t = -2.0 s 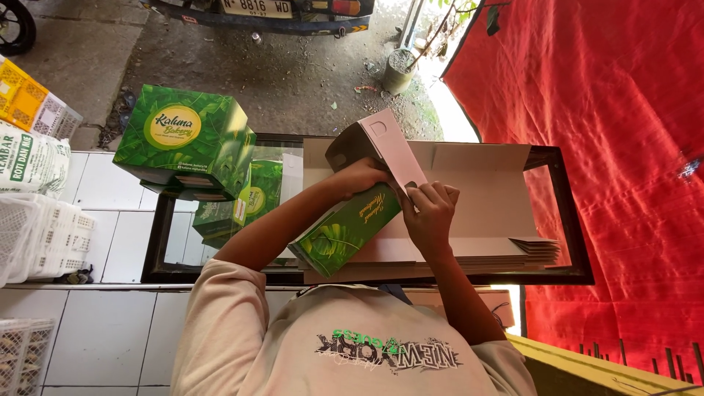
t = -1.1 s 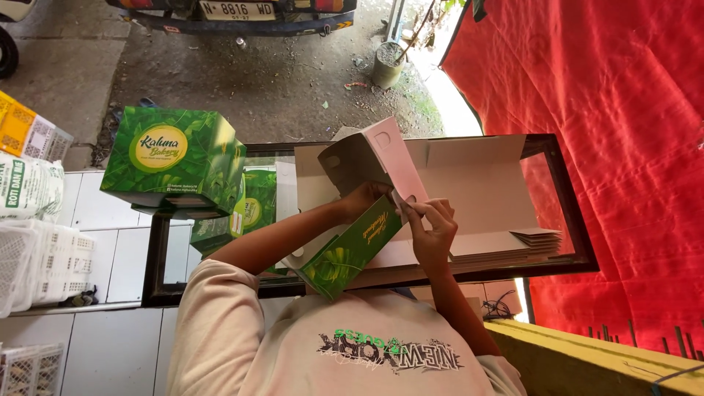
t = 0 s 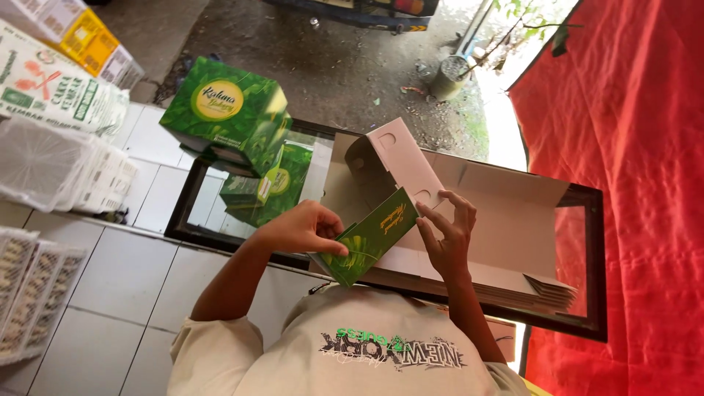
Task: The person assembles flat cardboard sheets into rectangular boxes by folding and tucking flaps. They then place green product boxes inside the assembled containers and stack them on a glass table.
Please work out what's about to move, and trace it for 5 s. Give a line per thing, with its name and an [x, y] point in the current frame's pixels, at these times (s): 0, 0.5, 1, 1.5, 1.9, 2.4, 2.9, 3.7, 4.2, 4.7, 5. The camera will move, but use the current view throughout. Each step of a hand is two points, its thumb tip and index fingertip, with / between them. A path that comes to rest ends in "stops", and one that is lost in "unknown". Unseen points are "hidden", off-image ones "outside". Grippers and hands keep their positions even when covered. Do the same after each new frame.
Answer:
green Kaluna Bakery box: [377, 204] [386, 212] [408, 215] [423, 225] [423, 217] [402, 244] [423, 277] [416, 214] [408, 215] [318, 199] [232, 170]
left hand: [344, 254]/[334, 247] [346, 267]/[358, 255] [356, 207]/[339, 172] [369, 198]/[366, 162] [366, 191]/[370, 164] [364, 240]/[352, 191] [355, 312]/[373, 226] [397, 219]/[391, 187] [378, 217]/[366, 186] [276, 214]/[260, 173] [174, 180]/[177, 144]
right hand: [416, 221]/[419, 205] [440, 222]/[444, 221] [493, 222]/[477, 210] [466, 236]/[476, 205] [473, 211]/[460, 206] [434, 317]/[442, 258] unknown

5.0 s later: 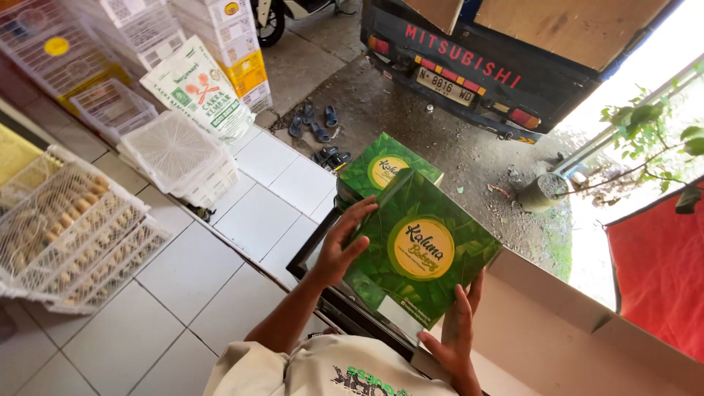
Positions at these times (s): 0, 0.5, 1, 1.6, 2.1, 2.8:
green Kaluna Bakery box: [422, 249] [399, 161] [392, 164] [390, 157] stops
left hand: [370, 239]/[375, 205] [361, 154]/[366, 131] [355, 157]/[357, 136] [376, 261]/[373, 240] [444, 313]/[424, 272] [465, 311]/[453, 285]
right hand: [422, 323]/[461, 280] [387, 214]/[420, 184] [382, 219]/[422, 186] [407, 252]/[451, 225] [482, 353]/[508, 323] [494, 377]/[497, 341]

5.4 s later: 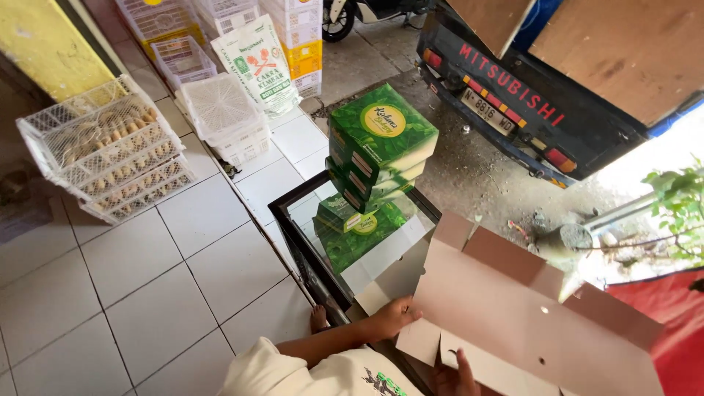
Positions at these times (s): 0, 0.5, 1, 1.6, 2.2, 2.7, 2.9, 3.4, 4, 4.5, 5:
green Kaluna Bakery box: [528, 319] [533, 329] [531, 333] [508, 311] [494, 303] [485, 302] [489, 298] [487, 300] [503, 314] [535, 315] [478, 263]
left hand: [421, 311]/[428, 303] [397, 362]/[432, 353] [462, 358]/[461, 349] [446, 371]/[465, 368] [447, 383]/[460, 379] [454, 383]/[464, 369] [448, 384]/[459, 373] [451, 385]/[455, 375] [467, 395]/outside [465, 349]/[482, 330] [456, 358]/[462, 352]
right hand: [460, 352]/[453, 345] [461, 360]/[454, 352] [461, 364]/[456, 359] [467, 368]/[460, 364] [462, 382]/[455, 376] [468, 386]/[461, 381] [462, 391]/[455, 389] [463, 388]/[456, 386] [499, 394]/[532, 387] [509, 354]/[546, 354] [476, 332]/[527, 317]

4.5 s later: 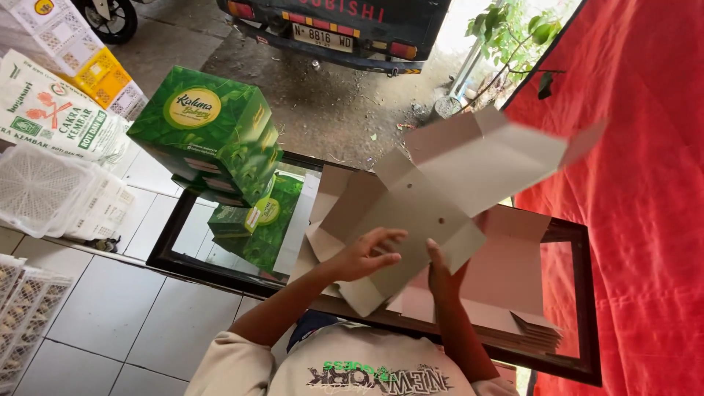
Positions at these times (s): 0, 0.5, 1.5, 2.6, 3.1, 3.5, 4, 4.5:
green Kaluna Bakery box: [429, 204] [363, 191] [391, 206] [378, 201] [372, 204] [370, 225] [355, 246] [350, 249]
left hand: [397, 268]/[404, 241] [400, 276]/[402, 267] [421, 234]/[421, 224] [413, 248]/[409, 247] [418, 275]/[420, 242] [364, 255]/[400, 221] [370, 242]/[369, 236] [388, 279]/[389, 269]
right hand: [432, 245]/[459, 224] [392, 251]/[424, 209] [428, 250]/[431, 248] [416, 256]/[422, 253] [417, 259]/[418, 251] [400, 254]/[416, 222] [417, 259]/[421, 246] [412, 272]/[408, 267]

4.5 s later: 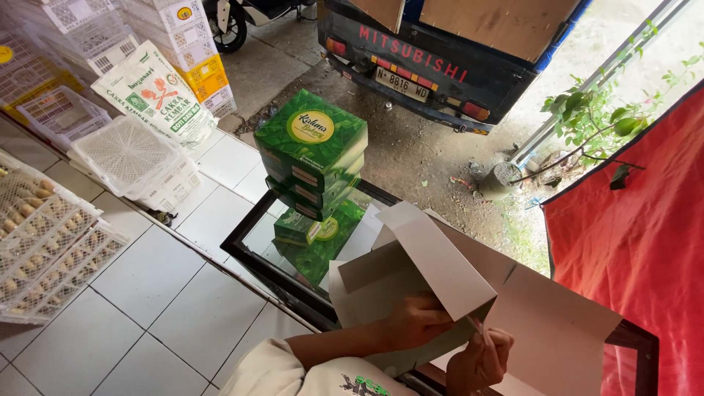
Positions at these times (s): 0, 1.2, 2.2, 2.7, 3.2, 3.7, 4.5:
green Kaluna Bakery box: [416, 286] [421, 279] [376, 284] [374, 297] [499, 249] [459, 270] [463, 287]
left hand: [450, 327]/[454, 318] [441, 320]/[443, 313] [401, 320]/[419, 308] [401, 293]/[439, 289] [375, 280]/[429, 243] [442, 352]/[446, 341] [438, 329]/[440, 316]
right hand: [477, 327]/[472, 321] [460, 318]/[465, 326] [421, 340]/[424, 336] [407, 365]/[432, 342] [425, 370]/[441, 350] [472, 338]/[538, 324] [513, 341]/[528, 325]

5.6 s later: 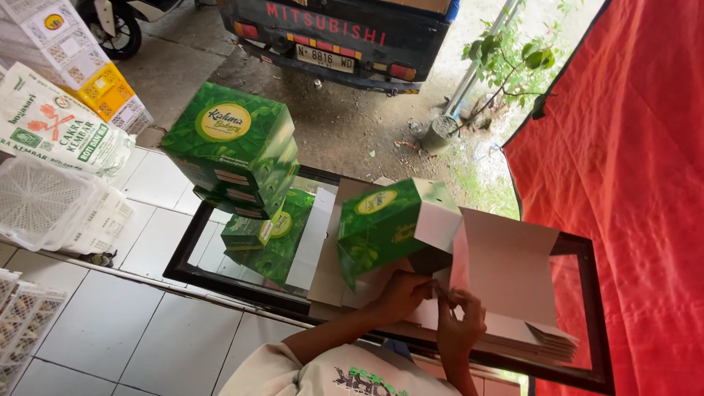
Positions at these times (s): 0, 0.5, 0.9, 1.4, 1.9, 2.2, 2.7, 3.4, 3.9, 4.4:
green Kaluna Bakery box: [401, 236] [381, 247] [400, 237] [395, 234] [400, 231] [392, 231] [394, 232] [391, 236] [405, 263] [398, 254]
left hand: [433, 289]/[435, 289] [426, 295]/[432, 285] [433, 288]/[440, 274] [434, 281]/[447, 271] [438, 277]/[445, 272] [425, 277]/[435, 276] [419, 288]/[439, 278] [383, 240]/[396, 224] [422, 239]/[412, 231] [433, 243]/[421, 228]
right hand: [442, 292]/[457, 290] [447, 280]/[458, 282] [465, 285]/[465, 286] [461, 279]/[458, 284] [463, 280]/[463, 280] [452, 285]/[454, 280] [454, 287]/[458, 281] [446, 293]/[449, 289] [441, 277]/[462, 236] [459, 254]/[481, 229]

